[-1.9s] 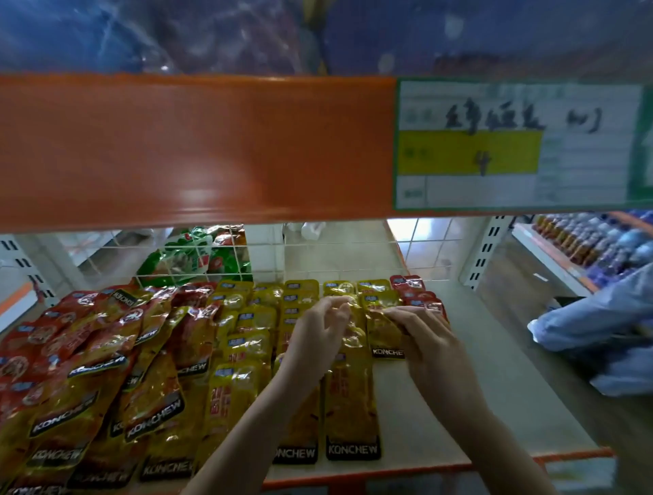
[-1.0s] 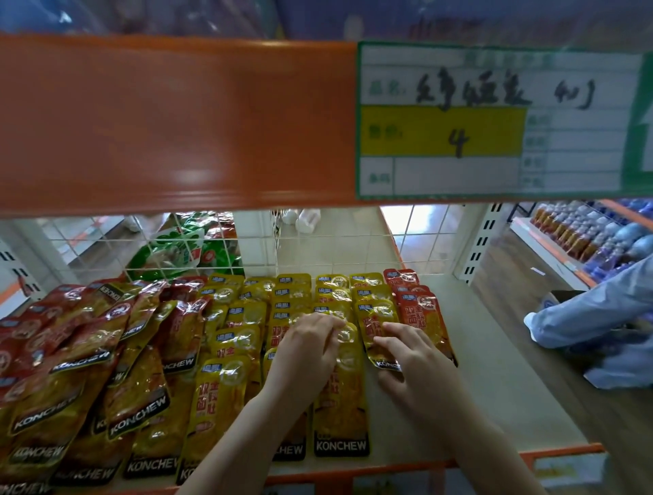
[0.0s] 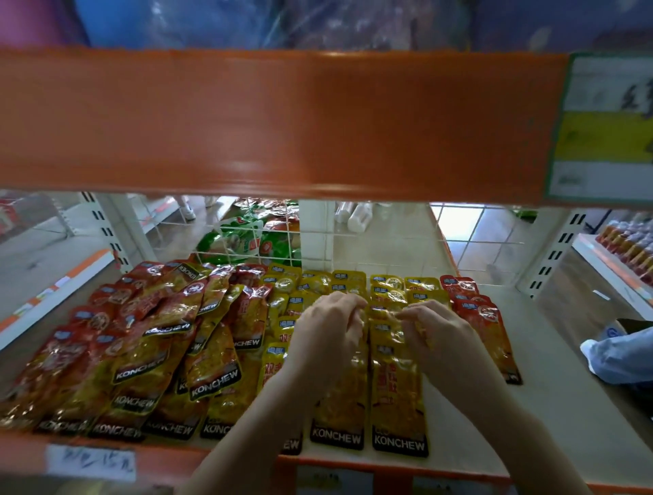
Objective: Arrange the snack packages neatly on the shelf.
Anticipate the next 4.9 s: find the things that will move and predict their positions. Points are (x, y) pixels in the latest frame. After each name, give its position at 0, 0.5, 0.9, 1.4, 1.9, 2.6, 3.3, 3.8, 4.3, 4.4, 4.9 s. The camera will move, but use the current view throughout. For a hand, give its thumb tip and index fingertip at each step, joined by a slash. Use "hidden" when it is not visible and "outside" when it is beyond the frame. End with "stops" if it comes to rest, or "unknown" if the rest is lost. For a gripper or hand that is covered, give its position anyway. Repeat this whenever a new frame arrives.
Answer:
yellow KONCHEW snack packet: (212, 322) (212, 322) (212, 322) (212, 322) (227, 304) (229, 296) (287, 298) (363, 310) (443, 323) (454, 347) (453, 372)
left hand: (359, 304)/(367, 295) (214, 302)/(219, 285) (214, 300)/(207, 287) (205, 305)/(207, 303) (212, 309)/(216, 303) (207, 309)/(213, 302) (278, 284)/(272, 280) (354, 284)/(342, 282) (417, 307)/(418, 308) (420, 315)/(424, 310) (426, 334)/(428, 324)
right hand: (400, 324)/(392, 319) (264, 307)/(255, 300) (224, 311)/(221, 297) (219, 312)/(217, 298) (247, 293)/(248, 285) (221, 292)/(252, 257) (299, 262)/(301, 252) (348, 348)/(359, 303) (473, 353)/(465, 327) (474, 365)/(467, 338) (445, 399)/(438, 357)

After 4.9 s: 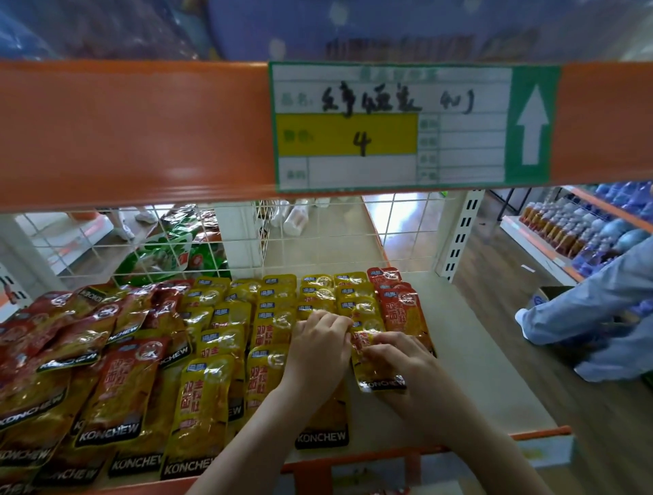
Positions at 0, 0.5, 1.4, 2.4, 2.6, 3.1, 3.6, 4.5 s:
red KONCHEW snack packet: (133, 314) (133, 314) (133, 314) (133, 314) (133, 314) (134, 314) (126, 309) (164, 298)
left hand: (349, 327)/(352, 316) (347, 317)/(351, 302) (364, 296)/(368, 290) (152, 324)/(159, 304) (106, 330)/(113, 309) (117, 337)/(107, 320) (118, 334)/(104, 307) (139, 322)/(157, 315)
right hand: (367, 385)/(361, 347) (365, 365)/(364, 355) (363, 372)/(365, 339) (216, 325)/(210, 316) (160, 330)/(158, 320) (121, 334)/(123, 318) (120, 318)/(118, 303) (169, 299)/(186, 279)

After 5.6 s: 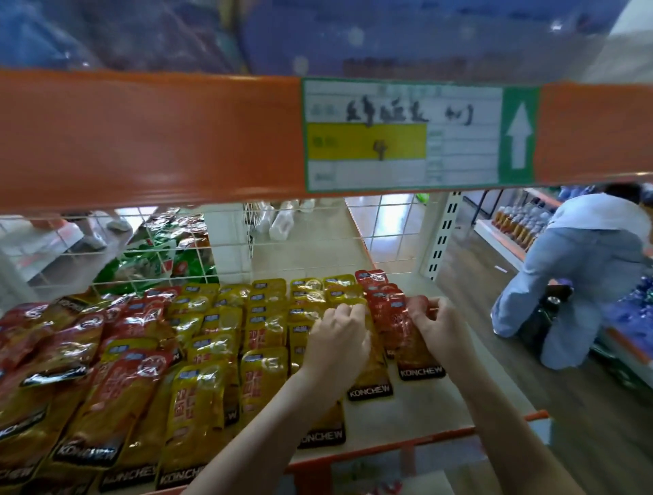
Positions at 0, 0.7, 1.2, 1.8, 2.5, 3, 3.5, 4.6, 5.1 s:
red KONCHEW snack packet: (414, 342) (399, 343) (400, 346) (395, 328) stops
red KONCHEW snack packet: (112, 406) (112, 406) (112, 406) (112, 406) (117, 408) (108, 416) (108, 398) (386, 343) (415, 359)
left hand: (370, 324)/(365, 305) (384, 340)/(368, 309) (372, 332)/(366, 320) (229, 329)/(238, 317) (98, 366)/(106, 350) (117, 361)/(120, 342) (110, 345)/(115, 326) (330, 314)/(336, 305) (373, 322)/(376, 313)
right hand: (410, 303)/(420, 304) (397, 311)/(415, 308) (405, 312)/(412, 305) (307, 311)/(304, 310) (115, 378)/(145, 336) (127, 378)/(130, 346) (143, 341)/(145, 324) (391, 317)/(392, 310) (420, 334)/(428, 312)

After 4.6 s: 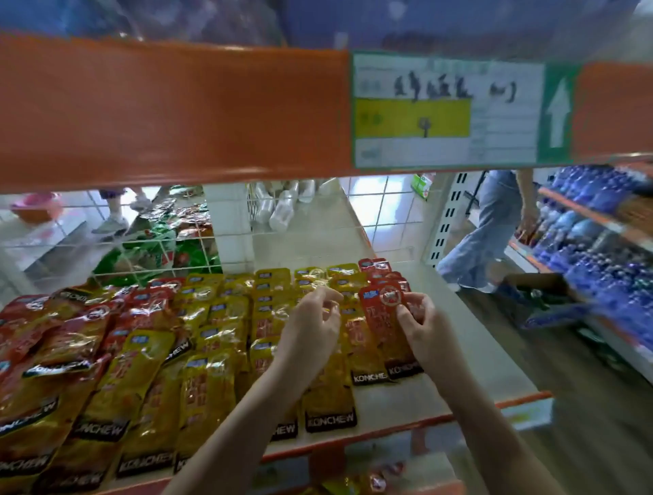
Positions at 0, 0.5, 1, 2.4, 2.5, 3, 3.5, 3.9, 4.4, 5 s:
red KONCHEW snack packet: (393, 330) (421, 344) (414, 353) (427, 360) stops
yellow KONCHEW snack packet: (122, 386) (122, 386) (122, 386) (122, 386) (122, 386) (122, 386) (122, 386) (122, 386) (84, 387) (58, 422)
left hand: (337, 302)/(343, 293) (379, 309)/(382, 300) (388, 323)/(387, 315) (383, 289)/(382, 274) (382, 283)/(381, 269) (295, 295)/(297, 289) (162, 333)/(171, 310) (130, 344)/(121, 323) (132, 343)/(129, 323) (135, 320)/(138, 311)
right hand: (397, 303)/(398, 297) (425, 321)/(432, 299) (416, 323)/(422, 301) (403, 288)/(403, 272) (404, 281)/(406, 267) (313, 292)/(305, 281) (203, 332)/(198, 318) (153, 371)/(168, 338) (153, 383)/(166, 345) (152, 359)/(160, 331)

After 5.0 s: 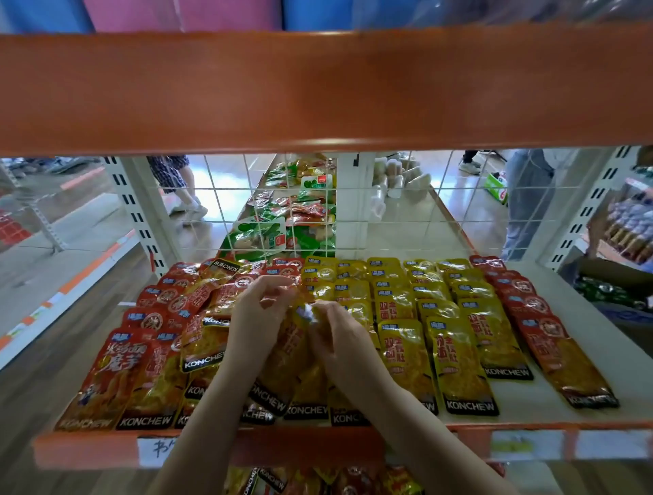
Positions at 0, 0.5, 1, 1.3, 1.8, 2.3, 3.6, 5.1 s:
yellow KONCHEW snack packet: (286, 357) (346, 326) (490, 330) (522, 349) (517, 350) (510, 356) (510, 367) (510, 367)
left hand: (292, 289)/(295, 281) (347, 292)/(347, 280) (443, 297)/(449, 291) (468, 311)/(471, 295) (466, 322)/(467, 307) (461, 327)/(463, 311) (427, 309)/(431, 293) (279, 316)/(280, 298)
right hand: (307, 324)/(309, 301) (365, 290)/(373, 281) (487, 303)/(490, 276) (514, 310)/(510, 294) (511, 317)/(508, 294) (501, 324)/(495, 308) (478, 312)/(466, 300) (304, 329)/(307, 318)

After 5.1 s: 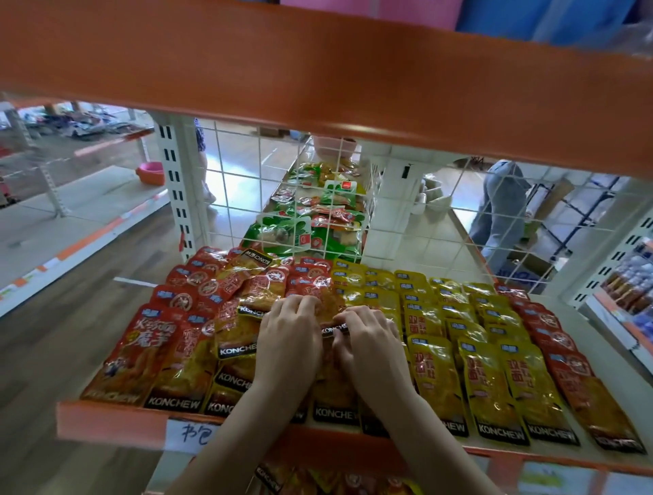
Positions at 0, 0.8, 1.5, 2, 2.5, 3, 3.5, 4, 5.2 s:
red KONCHEW snack packet: (322, 304) (318, 302) (335, 287) (461, 302) (588, 315) (591, 320) (583, 317) (585, 318) (605, 316)
left hand: (314, 315)/(315, 297) (302, 306)/(302, 292) (341, 284)/(333, 281) (447, 296)/(453, 296) (555, 316)/(552, 311) (557, 354)/(556, 341) (562, 347)/(550, 335) (567, 347)/(555, 339) (373, 297)/(374, 289)
right hand: (334, 332)/(338, 321) (327, 322)/(336, 327) (336, 329)/(341, 307) (464, 335)/(455, 308) (585, 320)/(581, 310) (573, 325)/(565, 316) (557, 332)/(551, 309) (562, 325)/(551, 314) (431, 310)/(417, 303)

